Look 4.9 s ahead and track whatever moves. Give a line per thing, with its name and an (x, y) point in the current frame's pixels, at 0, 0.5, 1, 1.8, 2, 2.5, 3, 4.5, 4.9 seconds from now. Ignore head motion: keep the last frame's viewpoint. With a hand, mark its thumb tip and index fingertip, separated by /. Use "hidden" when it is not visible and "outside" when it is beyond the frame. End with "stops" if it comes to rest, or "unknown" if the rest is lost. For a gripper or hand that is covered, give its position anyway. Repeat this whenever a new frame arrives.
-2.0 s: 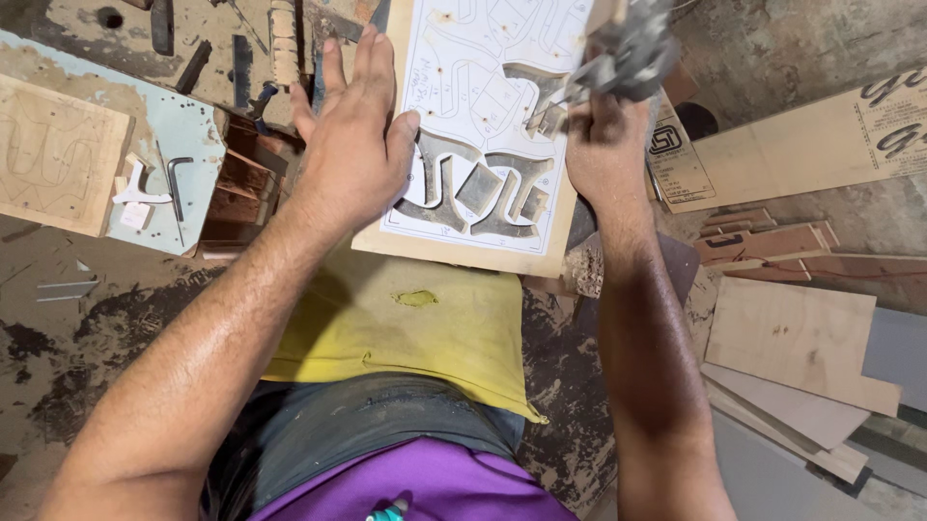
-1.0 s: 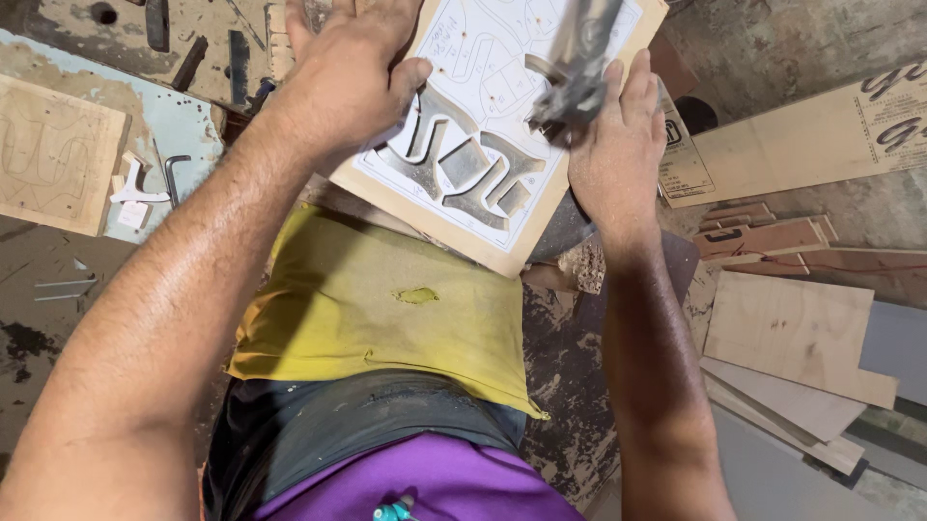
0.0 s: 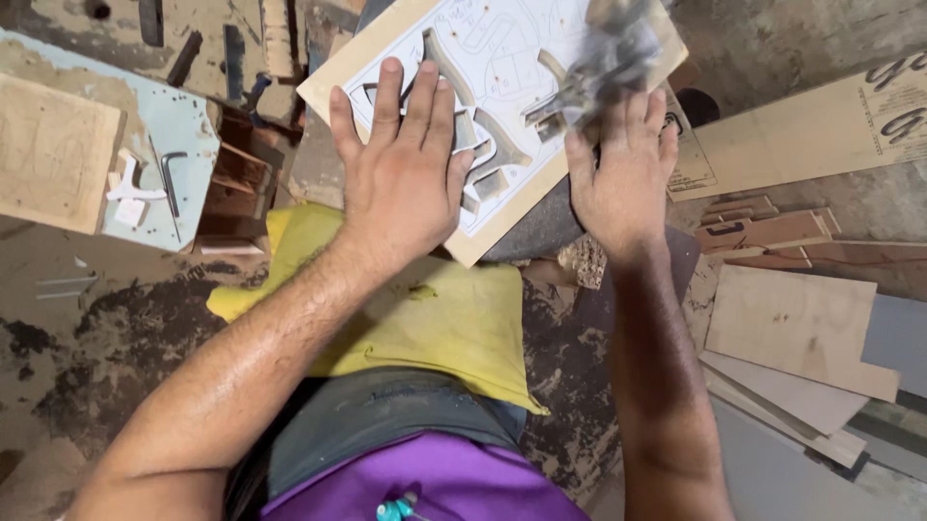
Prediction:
wooden board with white paper pattern and cutouts: (507, 51) (512, 54) (527, 72) (554, 81) (562, 85) (584, 93) (606, 97) (626, 102) (626, 103)
left hand: (462, 155)/(436, 88) (454, 121)/(451, 56) (452, 111)/(468, 49) (475, 109)/(498, 47) (485, 107)/(512, 42) (507, 95)/(542, 35) (526, 79)/(565, 27) (559, 54)/(596, 19) (559, 55)/(595, 21)
right hand: (572, 134)/(625, 88) (569, 162)/(621, 110) (560, 199)/(611, 153) (557, 211)/(610, 178) (558, 213)/(612, 183) (561, 212)/(619, 191) (563, 207)/(621, 199) (568, 201)/(610, 211) (567, 201)/(609, 211)

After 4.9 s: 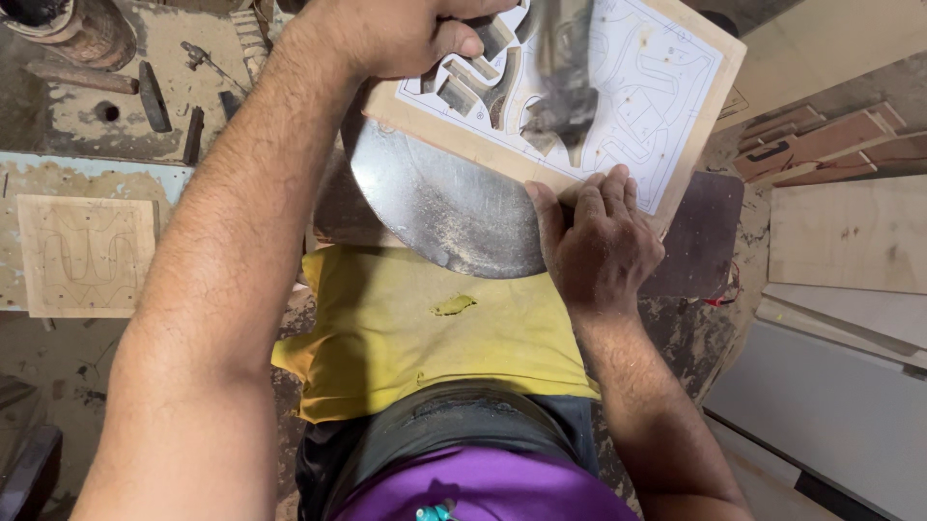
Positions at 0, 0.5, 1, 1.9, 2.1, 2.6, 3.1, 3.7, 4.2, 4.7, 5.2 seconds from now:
wooden board with white paper pattern and cutouts: (568, 75) (561, 73) (552, 56) (470, 43) (468, 44) (468, 45) (464, 41) (465, 40) (452, 60) (421, 134) (433, 159)
left hand: (487, 46)/(514, 1) (473, 48)/(484, 13) (461, 60)/(475, 4) (434, 170)/(413, 107) (432, 166)/(412, 102) (429, 164)/(413, 100) (425, 159)/(407, 96) (430, 163)/(404, 97) (334, 114)/(320, 93) (437, 288)/(433, 268) (498, 373)/(472, 363)
right hand: (533, 189)/(583, 188) (534, 188)/(594, 175) (538, 179)/(601, 160) (575, 106)/(581, 46) (577, 101)/(576, 50) (578, 102)/(586, 42) (578, 99)/(591, 23) (531, 132)/(553, 100) (533, 138)/(546, 106) (548, 117)/(562, 85) (553, 114)/(554, 119)

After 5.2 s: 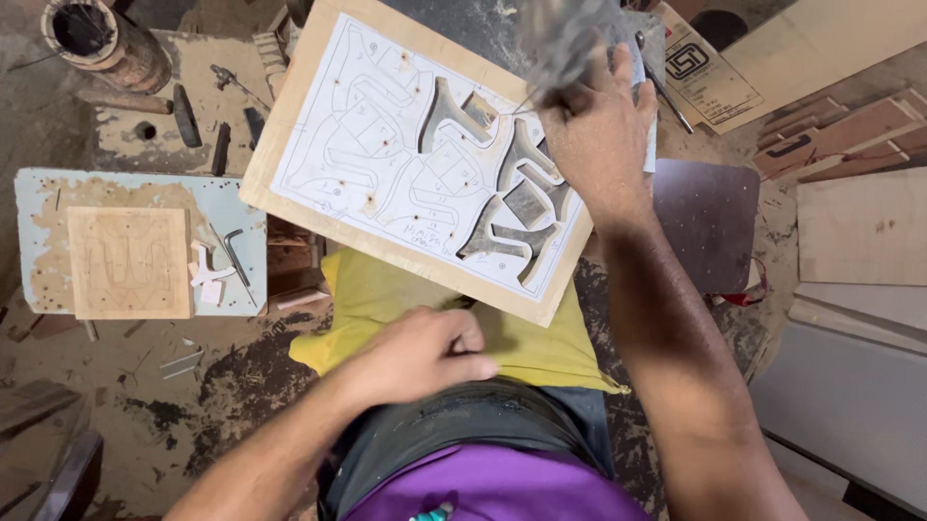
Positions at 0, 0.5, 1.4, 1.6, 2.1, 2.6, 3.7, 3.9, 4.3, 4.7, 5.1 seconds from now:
left hand: (494, 359)/(471, 351) (454, 123)/(469, 65) (447, 114)/(466, 65) (444, 111)/(461, 62) (442, 111)/(459, 61) (444, 108)/(455, 58) (442, 98)/(444, 46) (441, 97)/(442, 44) (440, 97)/(437, 44) (436, 95)/(434, 43) (428, 95)/(427, 42)
right hand: (544, 105)/(547, 110) (537, 98)/(543, 83) (572, 165)/(584, 123) (571, 156)/(580, 113) (572, 151)/(579, 104) (572, 139)/(576, 97) (570, 95)/(571, 58) (568, 90)/(563, 48) (568, 82)/(561, 42) (569, 78)/(565, 47) (561, 77)/(556, 39)

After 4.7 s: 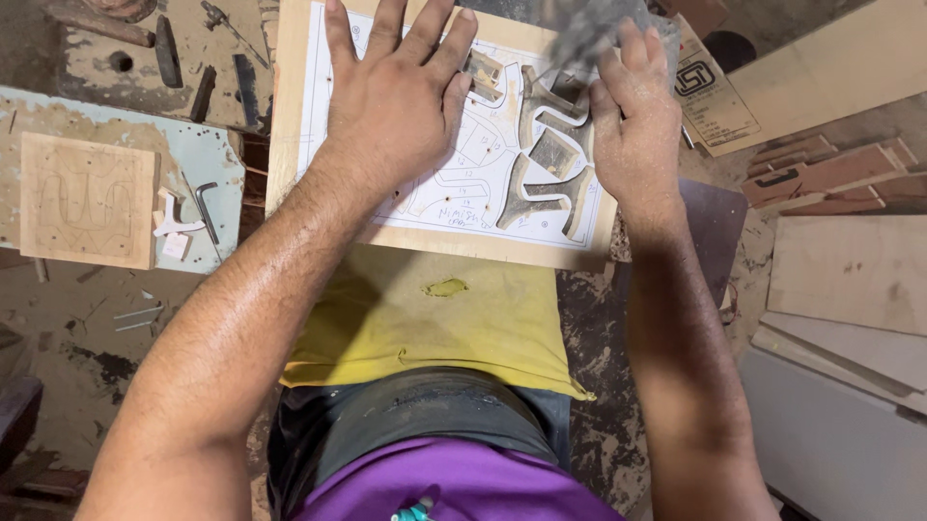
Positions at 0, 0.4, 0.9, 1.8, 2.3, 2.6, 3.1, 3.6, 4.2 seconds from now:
wooden board with white paper pattern and cutouts: (445, 127) (437, 132) (440, 136) (434, 133) (439, 129) (441, 125) (449, 114) (456, 106) (461, 100)
left hand: (459, 81)/(465, 23) (451, 79)/(458, 22) (364, 129)/(305, 38) (315, 157)/(241, 88) (318, 149)/(245, 81) (323, 138)/(255, 67) (329, 122)/(260, 44) (336, 107)/(265, 24) (338, 84)/outside
right hand: (598, 87)/(598, 53) (592, 84)/(592, 43) (593, 94)/(588, 49) (599, 90)/(591, 44) (599, 83)/(586, 59) (604, 84)/(597, 49) (617, 86)/(608, 57) (628, 86)/(616, 74) (625, 98)/(619, 73)

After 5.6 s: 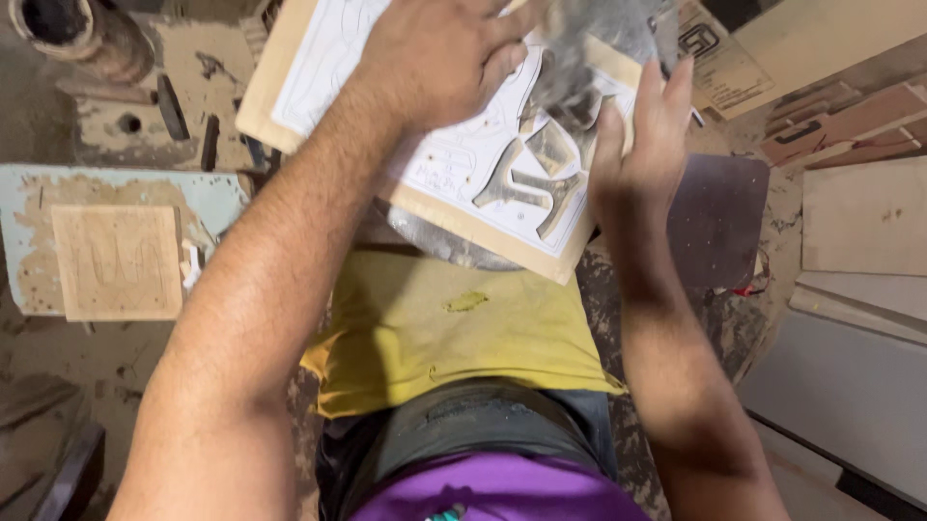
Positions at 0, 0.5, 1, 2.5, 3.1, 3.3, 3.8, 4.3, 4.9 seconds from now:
wooden board with white paper pattern and cutouts: (446, 101) (457, 106) (460, 109) (457, 143) (475, 160) (485, 166) (493, 159) (493, 158) (494, 151)
left hand: (517, 61)/(528, 25) (519, 60)/(535, 17) (515, 64)/(528, 14) (459, 87)/(447, 6) (423, 128)/(408, 57) (419, 153)/(403, 85) (433, 128)/(420, 65) (476, 54)/outside (466, 47)/outside
right hand: (608, 118)/(646, 69) (542, 264)/(604, 211) (543, 264)/(605, 208) (626, 178)/(631, 137) (606, 120)/(625, 66) (603, 97)/(612, 40) (591, 81)/(595, 16) (596, 68)/outside (597, 57)/outside

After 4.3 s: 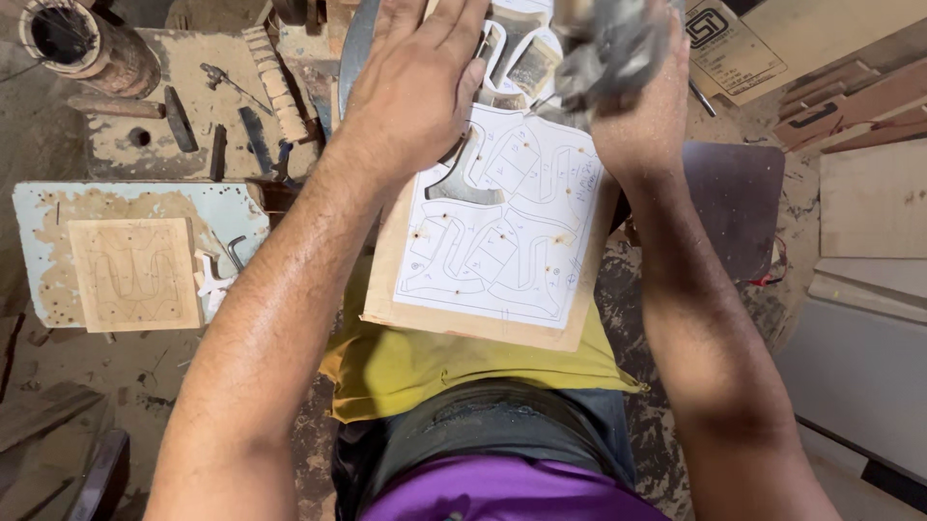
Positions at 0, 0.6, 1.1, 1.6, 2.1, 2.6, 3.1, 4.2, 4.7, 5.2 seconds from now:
wooden board with white paper pattern and cutouts: (501, 166) (501, 159) (511, 161) (532, 159) (547, 148) (533, 146) (535, 144) (532, 145) (532, 146) (521, 152)
left hand: (480, 66)/outside (470, 58)/outside (464, 64)/outside (433, 119)/(410, 45) (455, 175)/(405, 110) (465, 144)/(408, 76) (465, 146)/(406, 81) (460, 141)/(409, 72) (458, 134)/(414, 65) (458, 130)/(421, 51)
right hand: (604, 71)/outside (604, 61)/outside (565, 151)/(619, 82) (578, 118)/(586, 38) (564, 85)/(552, 56) (560, 90)/(539, 56) (550, 84)/(538, 67) (530, 108)/(535, 74) (564, 73)/(542, 45) (564, 87)/(541, 33)

